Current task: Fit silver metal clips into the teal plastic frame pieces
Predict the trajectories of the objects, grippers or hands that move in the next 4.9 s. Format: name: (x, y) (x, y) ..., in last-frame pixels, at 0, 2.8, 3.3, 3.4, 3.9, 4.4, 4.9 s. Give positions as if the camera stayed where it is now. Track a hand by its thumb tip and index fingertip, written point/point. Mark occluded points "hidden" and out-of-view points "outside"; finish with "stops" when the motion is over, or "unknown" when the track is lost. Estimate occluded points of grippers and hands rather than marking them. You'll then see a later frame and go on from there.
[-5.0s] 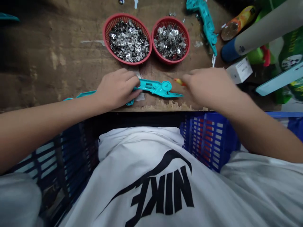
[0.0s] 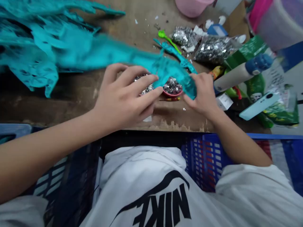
teal plastic frame piece: (159, 66) (185, 62) stops
teal plastic frame piece: hidden (157, 74) (157, 103) (157, 106) (157, 116) (153, 109) (153, 109)
left hand: (151, 103)/(158, 96) (142, 109)/(142, 105) unknown

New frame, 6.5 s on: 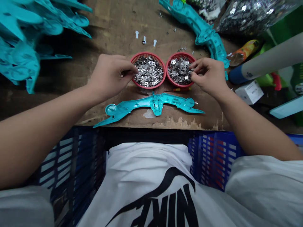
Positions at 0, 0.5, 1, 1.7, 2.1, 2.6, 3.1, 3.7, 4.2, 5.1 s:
teal plastic frame piece: (157, 103) (157, 103) (150, 106) (151, 106) (151, 106) (150, 109) (148, 105) stops
small silver metal clip: (190, 72) (185, 74) (172, 101) (171, 99) (169, 99) hidden hidden hidden hidden hidden
left hand: (138, 76)/(139, 76) (141, 86)/(147, 90) (143, 106)/(149, 111) (157, 108)/(154, 104) (157, 106)/(153, 97) (160, 101)/(156, 94) (144, 81)/(145, 80) (142, 69)/(137, 61) (140, 74)/(137, 70) (142, 81)/(142, 80)
right hand: (185, 72)/(184, 70) (182, 77)/(181, 76) (180, 100)/(169, 101) (166, 102)/(164, 97) (166, 102)/(161, 96) (165, 106)/(160, 102) (168, 110)/(164, 110) (169, 107)/(165, 108) (169, 109)/(166, 110) (169, 110)/(168, 113)

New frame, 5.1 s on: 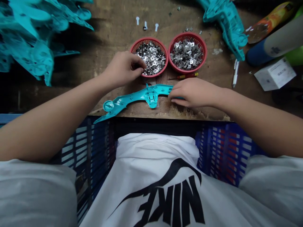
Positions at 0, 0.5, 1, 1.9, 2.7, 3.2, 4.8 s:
teal plastic frame piece: (151, 95) (151, 95) (153, 98) (160, 100) (162, 101) (159, 97) (160, 93)
red basket of metal clips: (187, 54) (187, 54) (187, 54) (187, 54) (187, 54) (188, 45) (188, 45)
small silver metal clip: (144, 69) (147, 61) (162, 93) (172, 83) hidden hidden hidden
left hand: (144, 69)/(145, 69) (153, 63)/(146, 58) (165, 89)/(161, 77) (158, 107)/(165, 105) (157, 107)/(166, 105) (155, 103)/(162, 101) (158, 91)/(162, 93)
right hand: (172, 99)/(172, 102) (172, 91)/(167, 93) (162, 89)/(155, 89) (169, 86)/(169, 86) (168, 96)/(163, 99) (179, 81)/(173, 81) (170, 95)/(167, 97)

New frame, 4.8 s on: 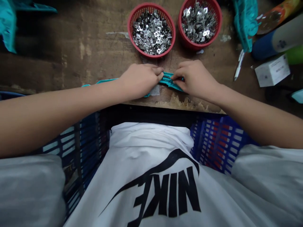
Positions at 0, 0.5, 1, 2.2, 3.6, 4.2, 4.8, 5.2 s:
teal plastic frame piece: (162, 79) (162, 79) hidden (159, 79) outside outside outside outside
red and yellow screwdriver: hidden (187, 59) (175, 72) (188, 55) stops
left hand: (160, 77)/(162, 80) (156, 81)/(167, 76) unknown
right hand: (172, 83)/(168, 85) (181, 65)/(174, 64) (175, 66)/(166, 64) (170, 85)/(168, 85) (229, 31)/outside (245, 13)/(255, 6) (227, 29)/(251, 4) (233, 15)/outside

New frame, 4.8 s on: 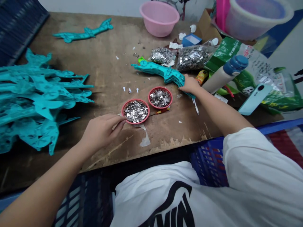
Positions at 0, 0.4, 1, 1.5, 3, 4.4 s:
teal plastic frame piece: (170, 74) (169, 67) stops
left hand: (122, 121)/(126, 121) (123, 121)/(126, 121) (99, 105)/(99, 96) (82, 94)/(71, 93) (142, 135)/(138, 135) (131, 122)/(134, 122)
right hand: (179, 90)/(184, 78) (178, 84)/(185, 73) (176, 177)/(159, 165) (170, 146)/(166, 146) (169, 99)/(167, 99) (165, 112)/(170, 110)

